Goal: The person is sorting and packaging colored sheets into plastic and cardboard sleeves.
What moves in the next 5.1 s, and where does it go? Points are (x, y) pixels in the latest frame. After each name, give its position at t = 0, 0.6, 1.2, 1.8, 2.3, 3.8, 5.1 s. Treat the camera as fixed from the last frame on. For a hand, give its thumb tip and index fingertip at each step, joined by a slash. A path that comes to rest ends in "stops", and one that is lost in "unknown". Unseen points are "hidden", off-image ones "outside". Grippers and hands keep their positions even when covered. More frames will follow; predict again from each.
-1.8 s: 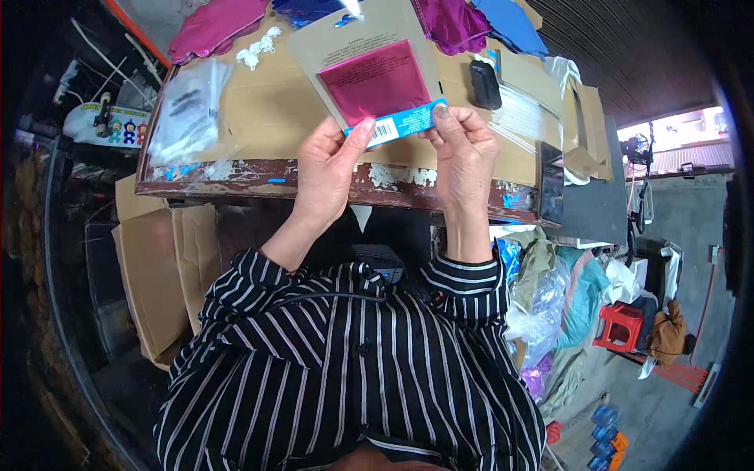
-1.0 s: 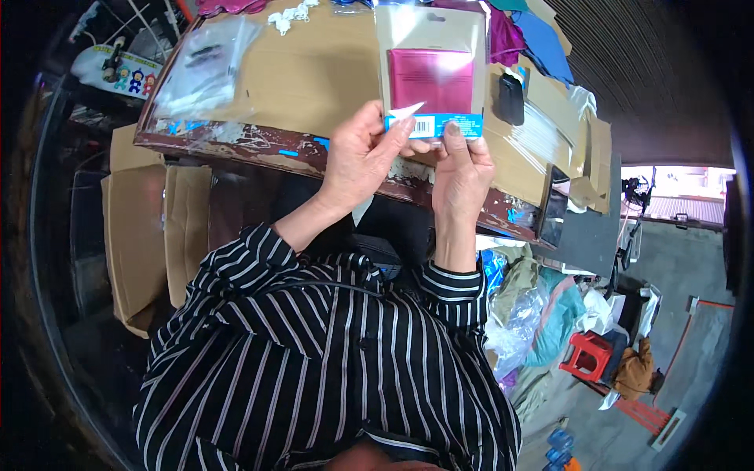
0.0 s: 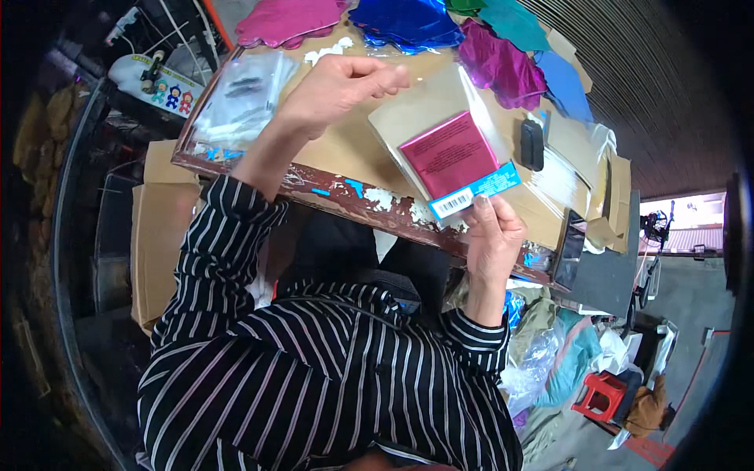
clear sleeve package with card and pink foil: (444, 145) (443, 167) (438, 183) (439, 186) (440, 191) (424, 196) (444, 192)
left hand: (398, 78)/(400, 86) (405, 119)/(404, 117) (397, 120)/(399, 128) (390, 135)/(396, 146) (390, 133)/(401, 131) (391, 127)/(413, 138) (391, 148)/(403, 160)
right hand: (482, 198)/(475, 190) (481, 211)/(478, 204) (482, 225)/(478, 215) (487, 225)/(482, 217) (487, 225)/(484, 217) (470, 219)/(467, 210) (489, 224)/(487, 216)

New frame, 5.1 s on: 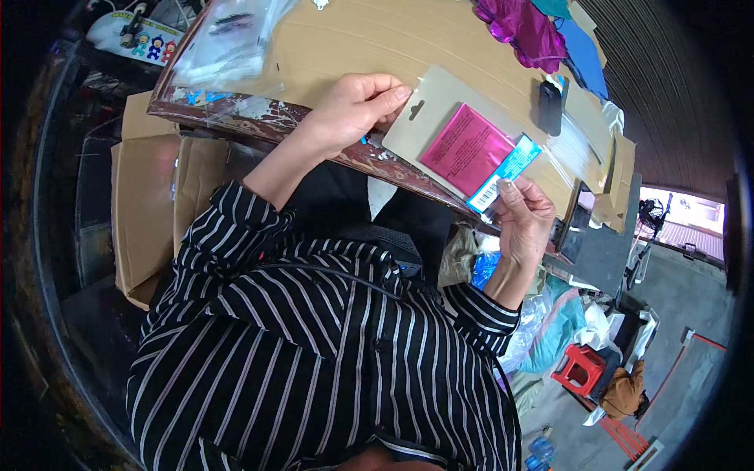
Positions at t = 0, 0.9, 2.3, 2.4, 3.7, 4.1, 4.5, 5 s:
clear sleeve package with card and pink foil: (461, 144) (457, 148) (436, 136) (431, 123) (395, 84) (388, 77) (385, 75) (392, 84)
left hand: (404, 89)/(416, 104) (416, 87)/(417, 80) (407, 87)/(418, 101) (405, 78)/(418, 88) (443, 86)/(438, 78) (432, 114)/(411, 87) (426, 105)/(412, 86) (426, 115)/(417, 113)
right hand: (506, 185)/(504, 175) (504, 184)/(503, 175) (489, 162)/(490, 156) (486, 164)/(484, 159) (570, 191)/(572, 186) (557, 177)/(559, 173) (538, 170)/(537, 167) (469, 152)/(469, 152)

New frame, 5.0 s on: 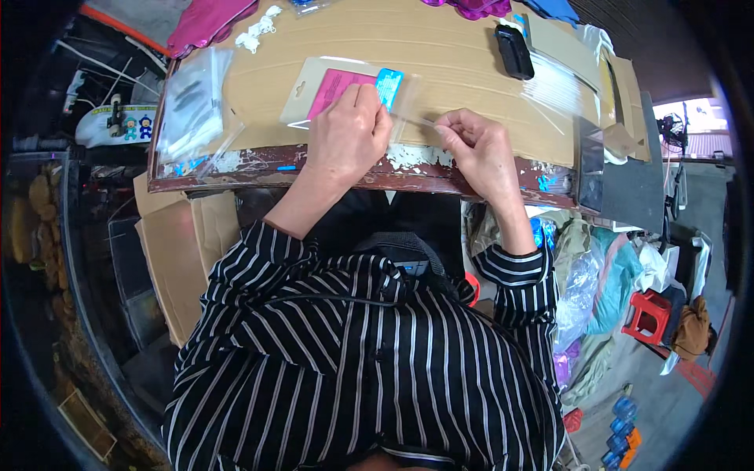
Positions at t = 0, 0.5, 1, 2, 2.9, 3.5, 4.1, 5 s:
clear sleeve package with card and pink foil: (337, 94) (356, 111) (393, 105) (402, 107) (408, 130) (392, 110) (388, 117) (384, 187)
thin white plastic straw: (415, 120) (427, 95) (456, 68) hidden hidden hidden hidden hidden
left hand: (382, 110)/(371, 111) (390, 57)/(381, 46) (438, 57)/(434, 60) (422, 41)/(433, 46) (401, 62)/(424, 61) (355, 41)/(382, 33) (359, 57)/(384, 47) (416, 127)/(433, 104)
right hand: (441, 130)/(441, 129) (440, 101)/(439, 100) (461, 76)/(463, 68) (444, 78)/(457, 39) (467, 78)/(462, 78) (450, 128)/(441, 125) (449, 126)/(446, 125) (443, 113)/(441, 98)

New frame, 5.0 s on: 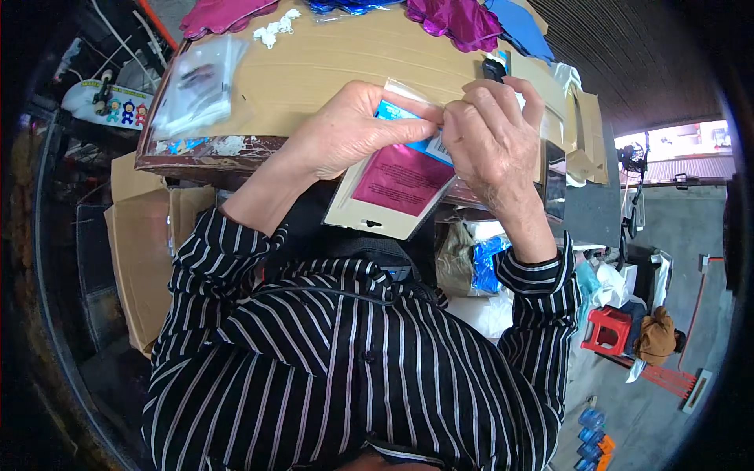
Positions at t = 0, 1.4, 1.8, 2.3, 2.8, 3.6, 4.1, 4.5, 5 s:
clear sleeve package with card and pink foil: (398, 179) (389, 161) (358, 105) (362, 115) (385, 120) stops
clear adhesive backing strip: (412, 94) (521, 92) hidden hidden hidden hidden (486, 234) hidden hidden
left hand: (430, 132)/(441, 117) (413, 113)/(419, 107) (362, 46)/(363, 44) (366, 63)/(348, 44) (408, 120)/(425, 85) (407, 133)/(425, 91) (479, 249)/(480, 238) (464, 251)/(484, 243) (412, 160)/(407, 160)
right hand: (450, 124)/(453, 111) (538, 113)/(541, 116) (527, 246)/(523, 242) (454, 237)/(448, 234) (456, 255)/(460, 250) (493, 232)/(488, 231) (490, 243)/(486, 239) (549, 269)/(546, 263) (422, 141)/(420, 123)

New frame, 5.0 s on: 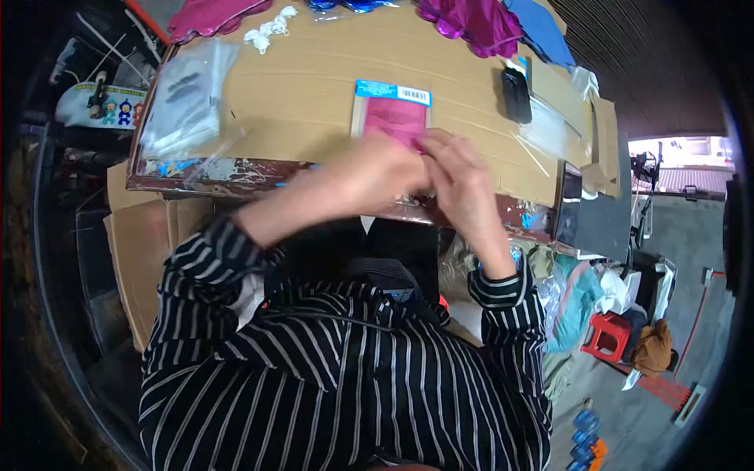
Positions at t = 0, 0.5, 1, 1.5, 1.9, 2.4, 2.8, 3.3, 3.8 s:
clear sleeve package with card and pink foil: (392, 126) (387, 132) (390, 146) (382, 159) (381, 156) (379, 154) (376, 156) (374, 154) (371, 147)
left hand: (419, 184)/(414, 182) (371, 78)/(356, 63) (370, 95)/(371, 62) (365, 109)/(360, 81) (365, 98)/(359, 93) (363, 109)/(374, 89) (365, 114)/(377, 100) (356, 117)/(367, 101) (326, 120)/(332, 106)
right hand: (431, 162)/(429, 143) (403, 170)/(401, 140) (418, 99)/(414, 74) (413, 109)/(416, 89) (412, 106)/(410, 89) (411, 114)/(411, 110) (418, 122)/(410, 112) (413, 150)/(404, 124) (409, 144)/(403, 124)

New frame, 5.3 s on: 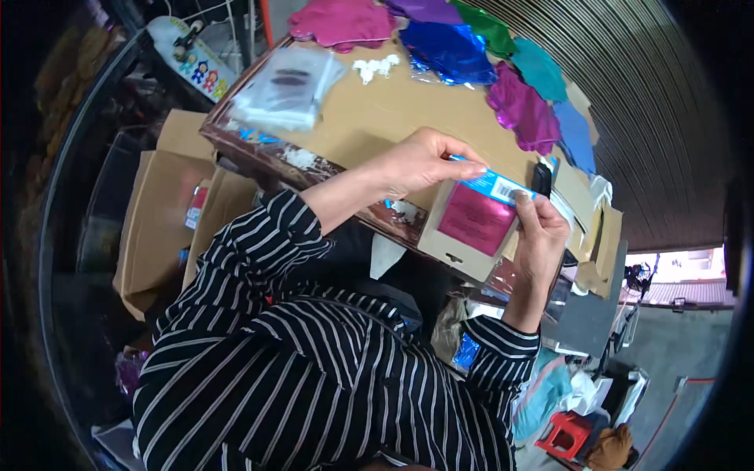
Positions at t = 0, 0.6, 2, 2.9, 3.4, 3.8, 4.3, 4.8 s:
clear sleeve package with card and pink foil: (474, 221) (448, 169) (200, 208) hidden hidden hidden hidden hidden
pink foil sheet: (342, 22) (342, 22) (342, 22) (362, 27) (353, 24) (363, 22) (317, 9) outside
left hand: (478, 170)/(484, 167) (424, 131)/(424, 124) (192, 224)/(184, 221) (357, 51)/(353, 46) (352, 42)/(343, 40) (347, 42)/(347, 39) outside unknown
right hand: (521, 194)/(513, 191) (486, 149)/(479, 149) (459, 227)/(453, 227) (453, 233)/(448, 231) (440, 160)/(440, 158) (361, 60)/(361, 42) (349, 62)/(357, 57) (360, 50)/(370, 51)

